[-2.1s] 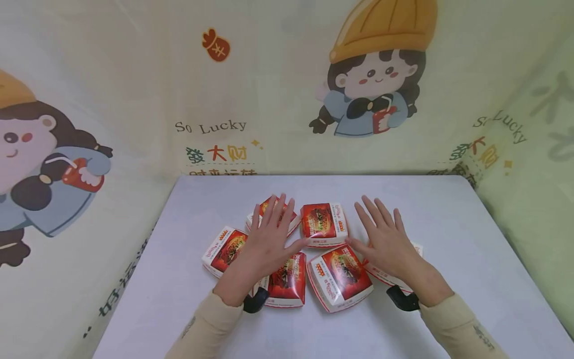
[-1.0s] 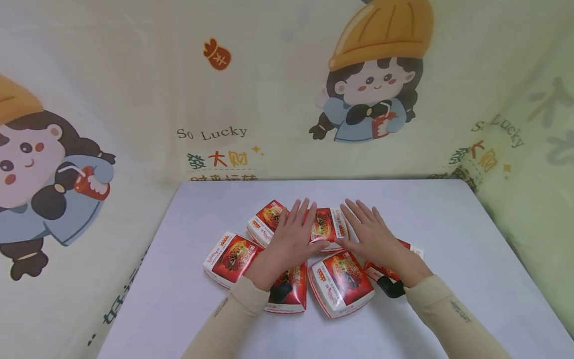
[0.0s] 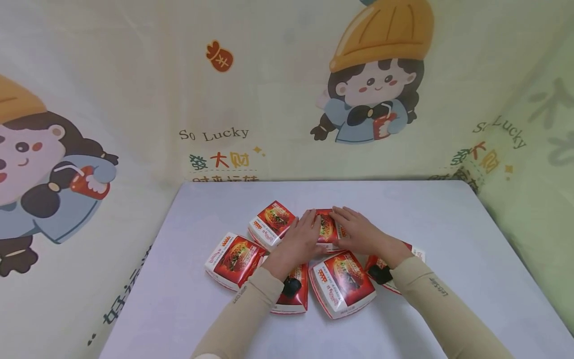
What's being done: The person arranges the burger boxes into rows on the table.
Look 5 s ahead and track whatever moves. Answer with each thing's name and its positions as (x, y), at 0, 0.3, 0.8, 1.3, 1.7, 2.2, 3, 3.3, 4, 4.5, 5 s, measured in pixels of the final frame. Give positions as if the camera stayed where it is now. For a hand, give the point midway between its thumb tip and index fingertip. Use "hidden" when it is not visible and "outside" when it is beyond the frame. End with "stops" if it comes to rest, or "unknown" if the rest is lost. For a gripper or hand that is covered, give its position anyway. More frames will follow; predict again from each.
red and white burger box: (326, 230) (326, 230) (328, 228) (333, 224) (333, 224) (334, 225) (336, 225) (340, 226) stops
right hand: (332, 230) (334, 231) (335, 231) (338, 225) (339, 224) (343, 224) (342, 229) (344, 230) stops

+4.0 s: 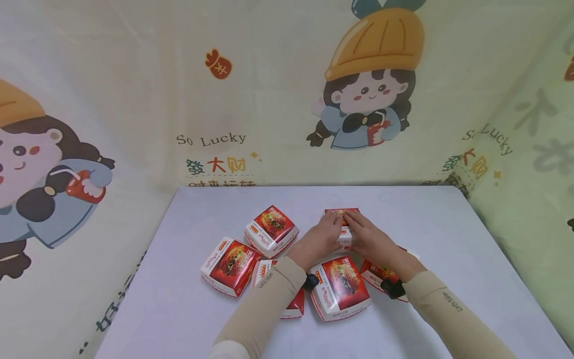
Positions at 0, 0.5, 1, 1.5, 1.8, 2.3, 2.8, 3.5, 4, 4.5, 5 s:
left hand: (343, 233) (340, 232) (338, 233) (338, 236) (334, 236) (319, 230) (308, 231) (333, 237) (337, 232) (340, 238) (346, 244)

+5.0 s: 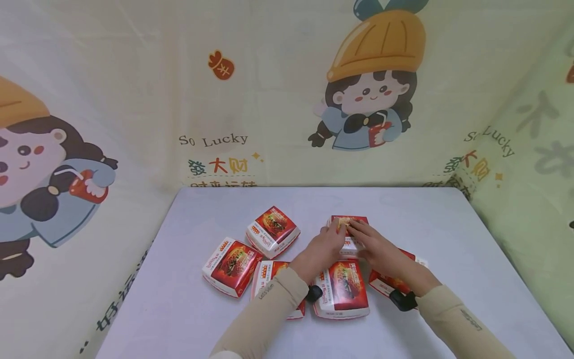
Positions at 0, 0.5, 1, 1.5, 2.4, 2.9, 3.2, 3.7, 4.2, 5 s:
left hand: (347, 244) (348, 249) (348, 250) (331, 239) (285, 228) (273, 224) (267, 226) (268, 235) stops
right hand: (353, 243) (354, 247) (353, 249) (352, 245) (323, 239) (306, 240) (297, 241) (281, 245) (275, 241) (272, 243)

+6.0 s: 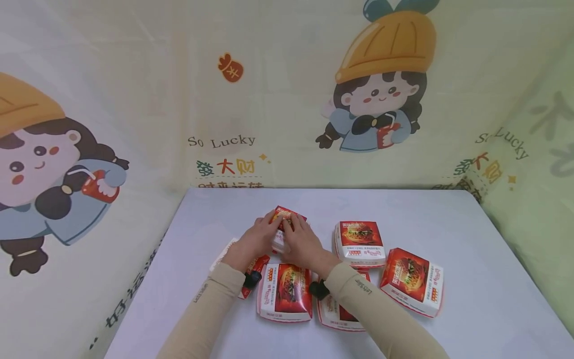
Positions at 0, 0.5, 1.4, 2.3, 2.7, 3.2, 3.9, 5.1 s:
red and white burger box: (285, 231) (287, 231) (289, 231) (300, 231) (308, 234) (311, 236) stops
left hand: (278, 234) (281, 234) (285, 233) (297, 235) (303, 237) stops
right hand: (281, 241) (285, 237) (290, 234) (302, 233) (312, 236) (314, 241) stops

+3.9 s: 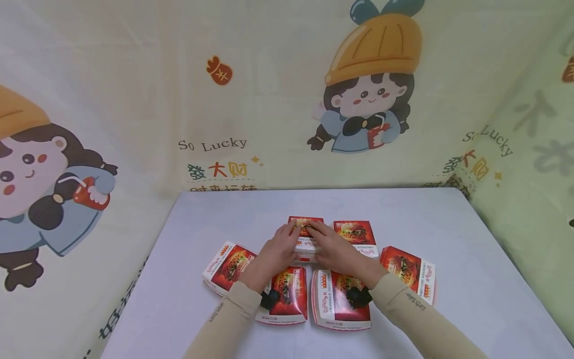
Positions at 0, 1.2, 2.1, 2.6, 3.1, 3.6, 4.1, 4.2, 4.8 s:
left hand: (301, 244) (297, 242) (270, 243) (251, 247) (251, 249) (271, 248) (293, 244) stops
right hand: (309, 245) (310, 246) (296, 247) (290, 249) (293, 257) (298, 250) stops

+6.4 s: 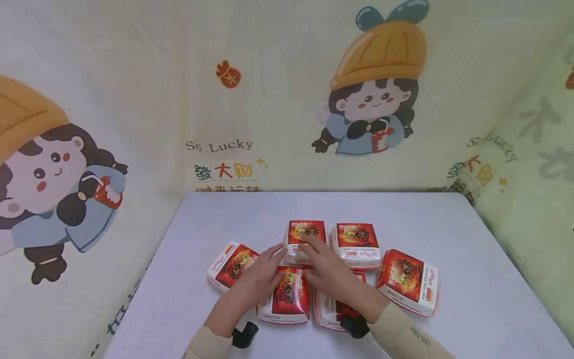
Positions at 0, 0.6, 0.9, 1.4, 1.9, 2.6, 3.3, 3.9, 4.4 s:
left hand: (286, 265) (289, 283) (285, 287) (281, 284) (277, 289) (279, 306) stops
right hand: (299, 263) (292, 295) (289, 304) (281, 310) (282, 310) (285, 310) (284, 311) (287, 308) (286, 306)

